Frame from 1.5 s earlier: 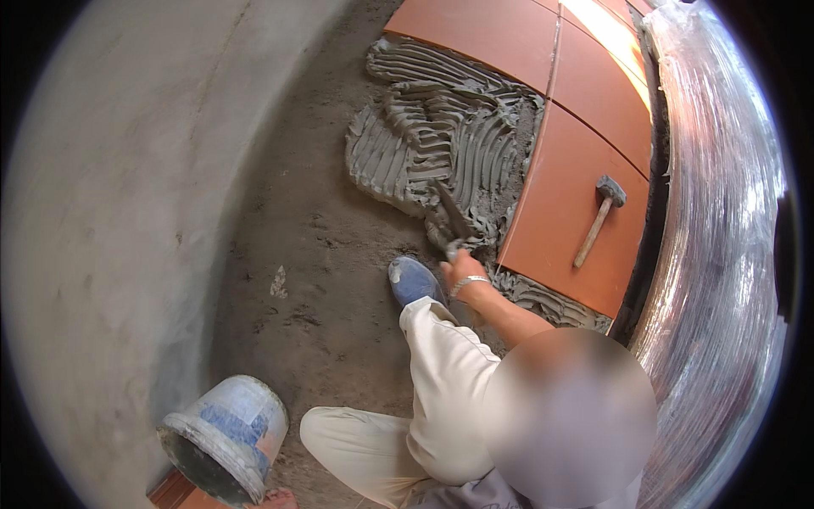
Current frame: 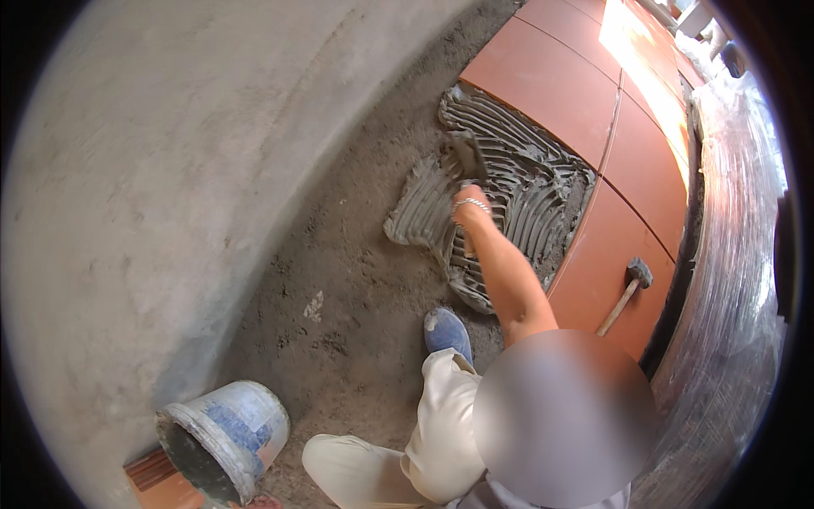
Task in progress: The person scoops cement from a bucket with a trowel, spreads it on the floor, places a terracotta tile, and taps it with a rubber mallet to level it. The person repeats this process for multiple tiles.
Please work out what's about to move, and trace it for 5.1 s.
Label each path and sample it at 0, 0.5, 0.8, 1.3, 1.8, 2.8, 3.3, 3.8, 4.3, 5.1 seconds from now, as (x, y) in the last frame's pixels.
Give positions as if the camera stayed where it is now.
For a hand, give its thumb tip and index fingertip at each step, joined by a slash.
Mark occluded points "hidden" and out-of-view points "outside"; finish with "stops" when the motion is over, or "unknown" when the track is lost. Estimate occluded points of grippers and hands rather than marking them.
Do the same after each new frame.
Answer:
notched trowel with wooden handle: (468, 165) (417, 218) (408, 234) (426, 236) (460, 141) (560, 212) (564, 210) (551, 206) (567, 197) (590, 204)
left hand: (224, 495)/(249, 493) (226, 499)/(251, 496) (227, 500)/(251, 498) (230, 497)/(248, 495) (506, 424)/(488, 394) (524, 415)/(533, 401) (533, 436)/(546, 408) (209, 421)/(191, 417) (153, 170)/(141, 132) (157, 146)/(148, 117)
right hand: (460, 206)/(472, 197) (425, 259)/(434, 256) (419, 279)/(424, 272) (451, 270)/(464, 264) (464, 177)/(468, 175) (539, 237)/(542, 226) (536, 237)/(545, 244) (526, 240)/(538, 246) (565, 217)/(573, 229) (590, 204)/(584, 209)

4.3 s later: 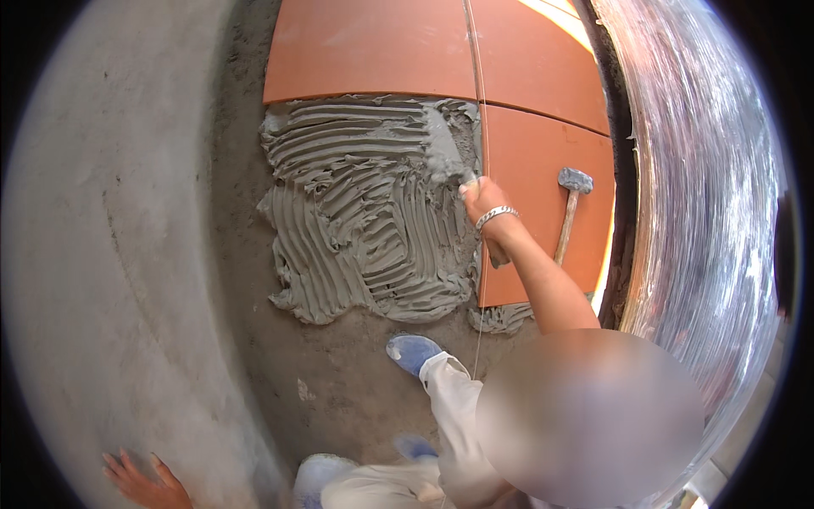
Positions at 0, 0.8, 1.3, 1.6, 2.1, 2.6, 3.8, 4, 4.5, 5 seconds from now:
notched trowel with wooden handle: (454, 159) (485, 145) (482, 212) (478, 276) (475, 324) (475, 308) (388, 274) (379, 310) (367, 299) (454, 170)
left hand: (146, 455)/(117, 450) (129, 439)/(107, 435) (131, 435)/(112, 430) (129, 432)/(113, 429) (131, 431)/(117, 426) (131, 434)/(120, 429) (134, 434)/(127, 431) (135, 435)/(128, 433) stops
right hand: (463, 187)/(478, 189) (485, 145)/(481, 155) (490, 220)/(485, 230) (486, 290)/(485, 300) (470, 343)/(471, 349) (462, 346)/(473, 341) (424, 305)/(426, 298) (413, 333)/(416, 328) (400, 323)/(407, 316) (451, 212)/(458, 209)

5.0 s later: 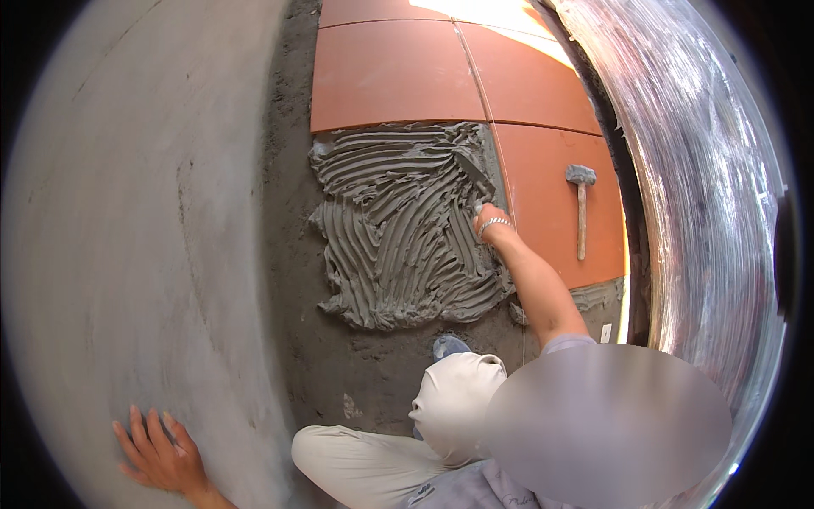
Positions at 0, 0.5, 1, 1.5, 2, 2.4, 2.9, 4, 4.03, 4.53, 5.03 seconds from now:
notched trowel with wooden handle: (477, 182) (485, 173) (476, 175) (412, 163) (335, 169) (360, 164) (365, 254) (508, 314) (512, 316) (502, 277) (485, 241)
left hand: (158, 417)/(149, 414) (162, 417)/(150, 414) (169, 420)/(152, 415) (173, 422)/(155, 418) (173, 422)/(155, 418) (175, 420)/(157, 419) (173, 411)/(156, 411) (153, 404)/(142, 400) (152, 405)/(142, 400) (155, 406)/(146, 403) (159, 406)/(152, 403)
right hand: (479, 218)/(485, 216) (476, 203)/(487, 201) (461, 189)/(472, 193) (402, 197)/(416, 197) (337, 205)/(351, 198) (384, 194)/(388, 188) (408, 272)/(412, 271) (517, 325)/(519, 322) (520, 324)/(521, 321) (504, 322)/(514, 309) (473, 277)/(487, 272)

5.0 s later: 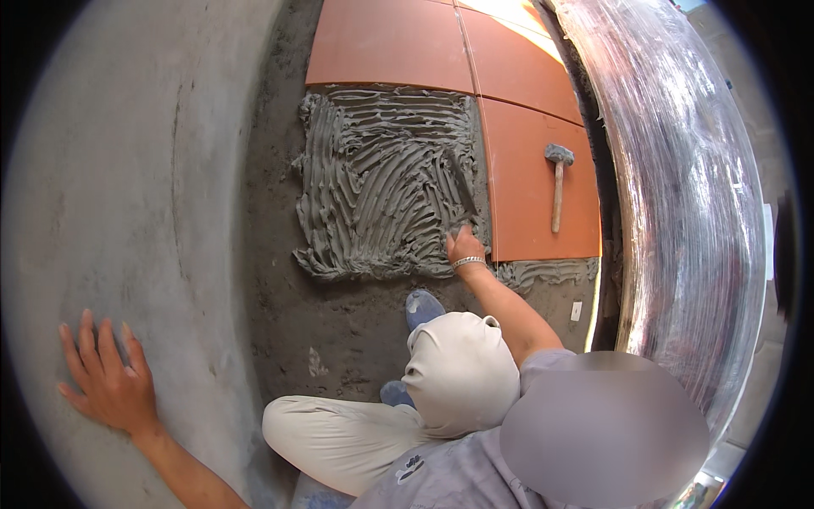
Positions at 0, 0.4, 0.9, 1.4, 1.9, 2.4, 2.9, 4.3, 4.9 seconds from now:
notched trowel with wooden handle: (463, 201) (459, 196) (448, 197) (320, 341) stops
left hand: (114, 330)/(107, 326) (117, 333)/(109, 328) (124, 331)/(113, 329) (159, 337)/(153, 341) outside outside outside outside outside
right hand: (449, 237)/(463, 235) (448, 236)/(463, 235) (443, 245)/(456, 240) (362, 326)/(362, 307) (541, 265)/(546, 266) (664, 349)/(660, 347) (678, 428)/(677, 422) unknown

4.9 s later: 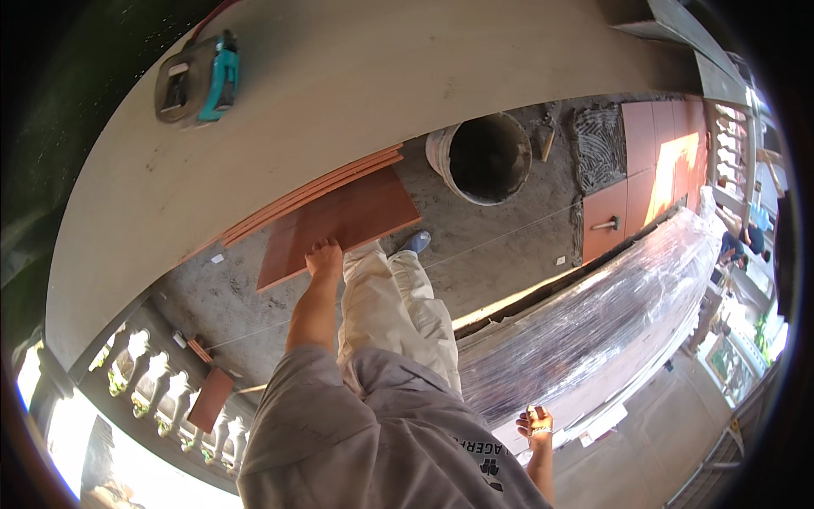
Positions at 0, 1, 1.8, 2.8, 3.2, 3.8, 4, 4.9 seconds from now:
square terracotta tile: (338, 227) (340, 232) (701, 265) (598, 146) (588, 141) stops
left hand: (332, 253)/(330, 244) (320, 262)/(312, 252) (726, 330)/(729, 317) (607, 100)/(596, 98) (588, 95)/(578, 95) (586, 97)/(576, 96) (586, 97)/(576, 96) (577, 95)/(569, 95)
right hand: (528, 406)/(528, 409) (463, 410)/(462, 411) (596, 247)/(581, 229) (604, 196)/(595, 195) (597, 186)/(588, 186) (593, 185)/(586, 186) stops

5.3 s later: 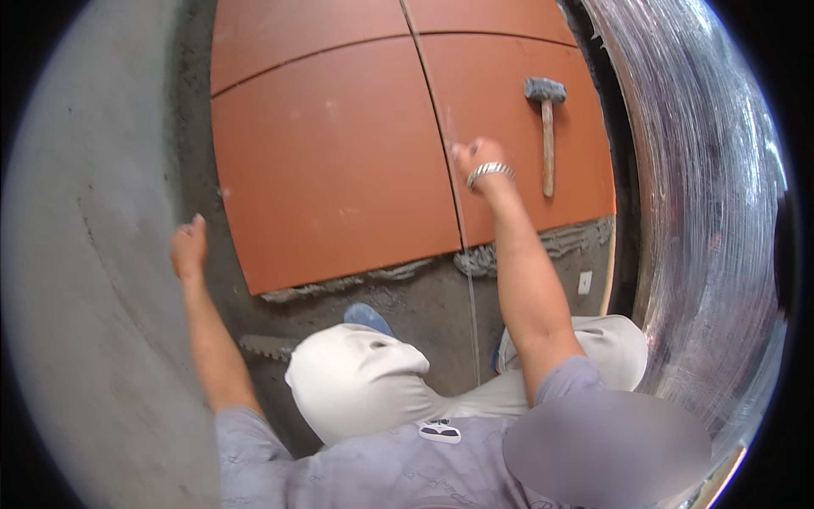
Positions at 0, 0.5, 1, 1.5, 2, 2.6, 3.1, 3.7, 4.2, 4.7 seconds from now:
rubber mallet with wooden handle: (547, 122) (547, 116) (474, 4) (401, 97) (386, 107) (411, 161) (428, 161) (335, 94) (299, 115) (281, 114)
left hand: (200, 218)/(198, 236) (340, 190)/(294, 152) (384, 208)/(328, 157) (383, 205)/(327, 156) (383, 204)/(322, 168) (411, 232)/(344, 205) (412, 230)/(346, 205) (381, 209)/(314, 188) (375, 205)/(310, 181) unknown
right hand: (454, 148)/(468, 155) (535, 157)/(558, 153) (490, 55)/(485, 73) (424, 125)/(437, 130) (440, 134)/(454, 135) (453, 176)/(467, 169) (460, 178)/(474, 171) (387, 130)/(396, 135) (338, 128)/(355, 123) (318, 135)/(338, 131)

